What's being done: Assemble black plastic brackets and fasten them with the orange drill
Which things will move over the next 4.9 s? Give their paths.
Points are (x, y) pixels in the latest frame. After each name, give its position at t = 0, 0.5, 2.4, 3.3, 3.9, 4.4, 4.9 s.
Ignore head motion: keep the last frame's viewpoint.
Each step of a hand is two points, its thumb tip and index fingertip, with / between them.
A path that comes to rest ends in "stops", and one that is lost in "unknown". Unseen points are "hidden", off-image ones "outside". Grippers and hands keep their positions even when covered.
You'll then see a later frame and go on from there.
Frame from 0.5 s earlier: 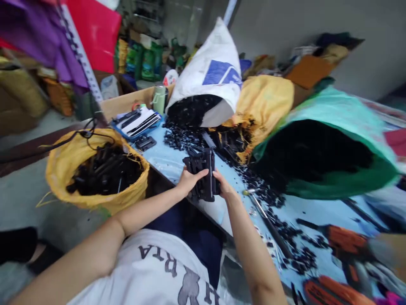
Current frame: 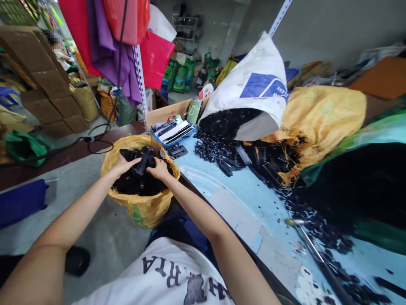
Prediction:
bunch of assembled black brackets: (136, 169) (145, 168) hidden hidden hidden hidden hidden
narrow black plastic link: hidden hidden hidden hidden hidden (217, 159) (279, 201)
left hand: (141, 157)/(125, 150) (141, 158)/(136, 158) (238, 129)/(234, 126) (235, 193)/(236, 188) (232, 187)/(229, 185) (219, 159)/(219, 157) (281, 206)/(272, 206)
right hand: (147, 167)/(154, 156) (157, 185)/(163, 181) (260, 237)/(261, 233) (248, 198)/(249, 190) unknown

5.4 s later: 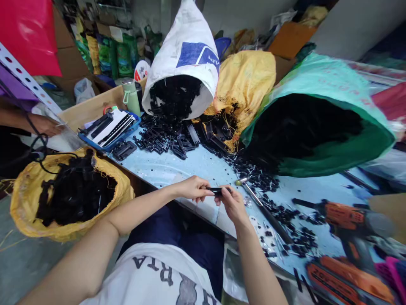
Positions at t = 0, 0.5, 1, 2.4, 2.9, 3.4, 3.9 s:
narrow black plastic link: (214, 190) (201, 189) (199, 189) (194, 186) (195, 190) (194, 190) (198, 189)
black plastic bracket base: hidden hidden hidden hidden (215, 137) (209, 164) (211, 188)
left hand: (216, 196)/(210, 197) (198, 192)/(196, 195) (196, 192)/(194, 194) (193, 188)/(197, 181) (193, 193)/(197, 187) (192, 193)/(196, 186) (197, 192)/(202, 185)
right hand: (222, 188)/(218, 191) (204, 186)/(203, 189) (204, 187)/(203, 190) (263, 164)/(262, 161) (217, 143)/(218, 134) (209, 159)/(210, 152) (212, 194)/(210, 184)

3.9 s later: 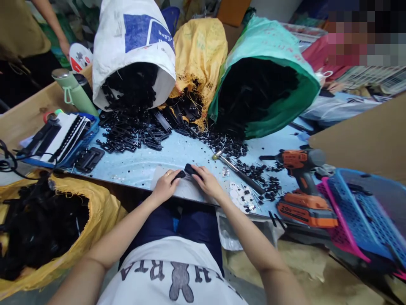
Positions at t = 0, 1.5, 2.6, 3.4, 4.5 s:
narrow black plastic link: (180, 175) (181, 189) (180, 189) (177, 195) hidden
black plastic bracket base: (191, 170) (186, 178) (188, 179) (188, 181) (199, 187)
forked black plastic arm: hidden hidden hidden (222, 129) (208, 192)
left hand: (179, 178)/(182, 170) (179, 179)/(179, 173) (179, 173)/(179, 179) (183, 183)/(185, 179) (200, 192)/(198, 177)
right hand: (192, 176)/(189, 167) (187, 185)/(186, 179) (187, 183)/(187, 179) (225, 137)/(227, 134) (207, 192)/(211, 189)

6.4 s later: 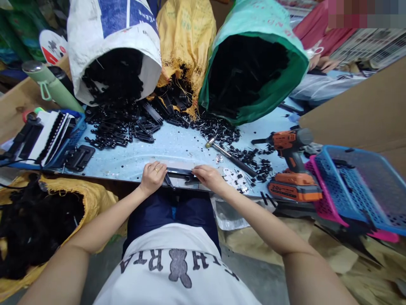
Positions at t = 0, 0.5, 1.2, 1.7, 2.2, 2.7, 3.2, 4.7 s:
black plastic bracket base: (179, 172) (188, 175) (189, 173) (207, 217) (180, 138) (172, 135) stops
black plastic bracket base: hidden hidden hidden hidden (182, 104) (188, 146) (190, 164) (208, 189)
narrow black plastic link: hidden hidden hidden hidden hidden (151, 134) (176, 159) (186, 186)
left hand: (166, 171)/(168, 166) (180, 181)/(186, 173) (186, 179)/(183, 172) (187, 210)/(206, 205) (181, 136)/(173, 129) (154, 138)/(153, 136) (180, 160)/(182, 152) (181, 184)/(173, 189)
right hand: (195, 174)/(190, 174) (198, 183)/(192, 171) (198, 185)/(208, 178) (217, 198)/(192, 185) (182, 105)/(187, 103) (199, 154)/(198, 149) (191, 155)/(187, 148) (205, 198)/(205, 182)

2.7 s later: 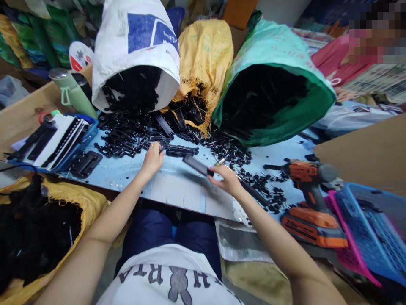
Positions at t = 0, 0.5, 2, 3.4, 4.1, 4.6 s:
black plastic bracket base: (198, 165) (198, 186) (219, 220) hidden (215, 198) (212, 195)
narrow black plastic link: (161, 148) (186, 180) (195, 214) hidden hidden hidden
narrow black plastic link: hidden hidden hidden (150, 145) (197, 199) (190, 195)
left hand: (163, 153)/(163, 150) (190, 181)/(192, 172) (190, 212)/(180, 215) (153, 156)/(154, 150) (192, 204)/(189, 210) (192, 200)/(192, 195)
right hand: (209, 175)/(207, 169) (201, 177)/(196, 168) (215, 231)/(216, 211) unknown

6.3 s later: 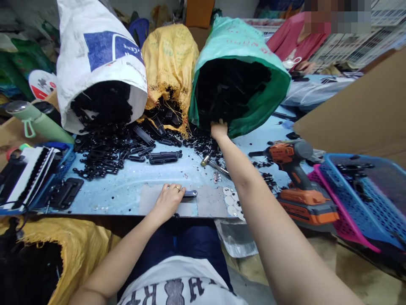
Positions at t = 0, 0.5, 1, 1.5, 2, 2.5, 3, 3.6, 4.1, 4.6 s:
black plastic bracket base: (187, 194) (178, 196) (181, 198) (179, 201) (179, 203) (181, 196) (181, 196) (180, 196) (180, 196) (183, 198)
narrow black plastic link: (163, 195) (156, 198) (156, 200) (156, 201) (155, 203) (170, 207) (170, 207) (169, 207) (170, 205) (173, 209)
forked black plastic arm: hidden (193, 186) (199, 205) (198, 211) (198, 210) (205, 205) (208, 206) stops
left hand: (176, 194)/(186, 190) (179, 200)/(183, 194) (182, 201)/(185, 193) (192, 218)/(186, 194) (190, 215)/(186, 199) (191, 149)/(192, 149) (167, 181)/(165, 182) (168, 192)/(166, 188) (164, 192)/(166, 191) (178, 203)/(177, 189)
right hand: (213, 129)/(212, 126) (204, 189)/(193, 187) (203, 204)/(204, 198) (198, 214)/(202, 209) (198, 211)/(202, 205) (208, 203)/(208, 196) (222, 157)/(223, 151) (217, 160)/(215, 157) (214, 164)/(212, 162) (199, 199)/(193, 195)

